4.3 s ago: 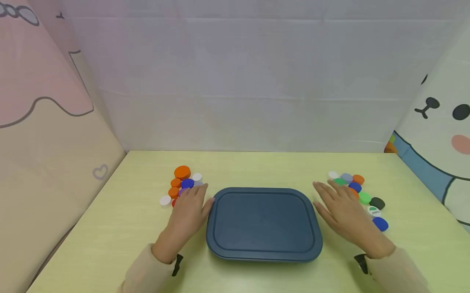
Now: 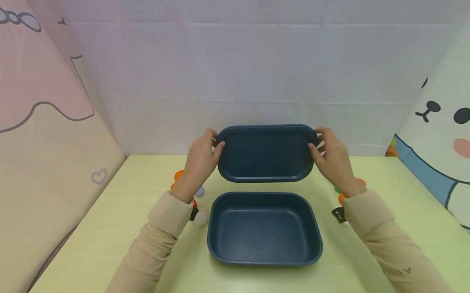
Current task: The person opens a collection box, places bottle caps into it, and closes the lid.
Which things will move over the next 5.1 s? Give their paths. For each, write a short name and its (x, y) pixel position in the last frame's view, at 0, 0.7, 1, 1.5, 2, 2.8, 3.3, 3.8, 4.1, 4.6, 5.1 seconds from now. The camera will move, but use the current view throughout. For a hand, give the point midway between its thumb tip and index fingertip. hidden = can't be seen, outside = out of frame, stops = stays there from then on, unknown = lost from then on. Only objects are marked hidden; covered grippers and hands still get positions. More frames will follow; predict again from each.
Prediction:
dark blue box lid: (266, 153) (264, 161) (263, 163) (262, 170) (261, 176) stops
left hand: (221, 142) (225, 155) (225, 159) (224, 175) (224, 186) (225, 193) (224, 193) (222, 185) (221, 185) (219, 197) (217, 208)
right hand: (312, 138) (303, 153) (301, 159) (297, 175) (296, 185) (294, 193) (295, 194) (300, 186) (309, 182) (328, 186) (346, 198)

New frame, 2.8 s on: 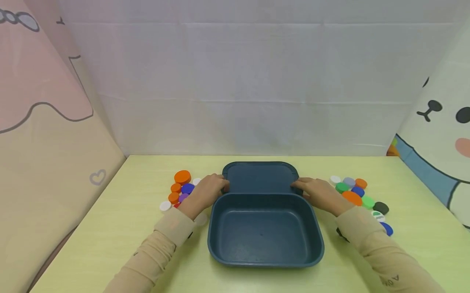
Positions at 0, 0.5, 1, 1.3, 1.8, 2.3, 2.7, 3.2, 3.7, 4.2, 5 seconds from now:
large orange bottle cap: (352, 199) (352, 199) (352, 199) (352, 199) (352, 199) (352, 199) (348, 199) (348, 198) (349, 199) (347, 197) (320, 189)
left hand: (225, 193) (224, 194) (222, 185) (222, 185) (219, 197) (218, 209) stops
right hand: (295, 193) (296, 194) (301, 186) (310, 182) (330, 187) (347, 199) (350, 202) (350, 203) (349, 203) (345, 198) (320, 194)

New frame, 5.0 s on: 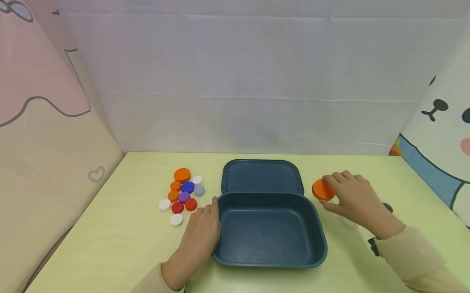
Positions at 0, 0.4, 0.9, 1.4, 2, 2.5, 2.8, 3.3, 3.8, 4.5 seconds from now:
large orange bottle cap: (324, 190) (304, 196) (286, 214) (283, 220) stops
right hand: (323, 194) (302, 199) (284, 216) (280, 223) (281, 222) (288, 210) (300, 206) (324, 205) (341, 214) (348, 223)

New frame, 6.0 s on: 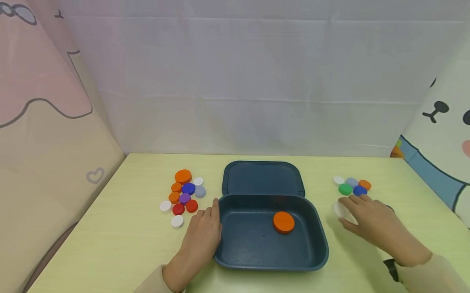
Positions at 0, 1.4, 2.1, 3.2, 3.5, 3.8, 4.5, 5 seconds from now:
white bottle cap: (342, 211) (298, 228) (293, 238) (295, 242) stops
right hand: (339, 214) (298, 229) (294, 243) (297, 243) (296, 235) (300, 227) (315, 203) (326, 193)

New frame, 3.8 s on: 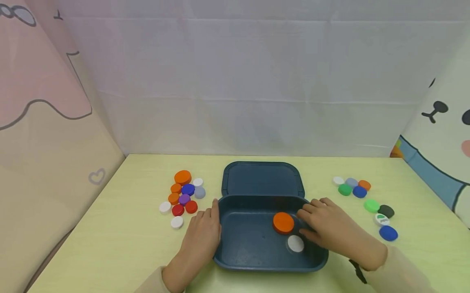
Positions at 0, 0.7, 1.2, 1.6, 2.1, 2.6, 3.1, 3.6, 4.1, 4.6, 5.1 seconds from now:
green bottle cap: (345, 190) (345, 190) (345, 190) (345, 190) (345, 190) (345, 189) (345, 189) (346, 189) (343, 187) (331, 186) (312, 190)
right hand: (300, 227) (315, 204) (326, 193) (336, 187) (341, 186) (343, 189) (344, 192) (344, 191) (343, 189) (332, 189) (312, 193)

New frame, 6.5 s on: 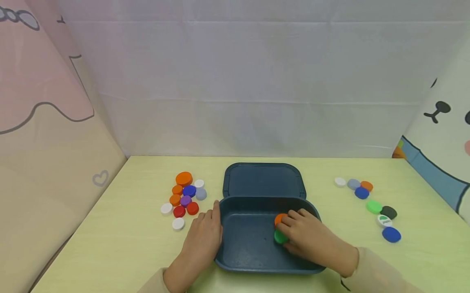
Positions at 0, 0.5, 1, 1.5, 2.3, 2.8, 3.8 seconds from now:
right hand: (280, 238) (280, 245) (280, 244) (282, 232) (303, 199) (319, 188) (338, 179)

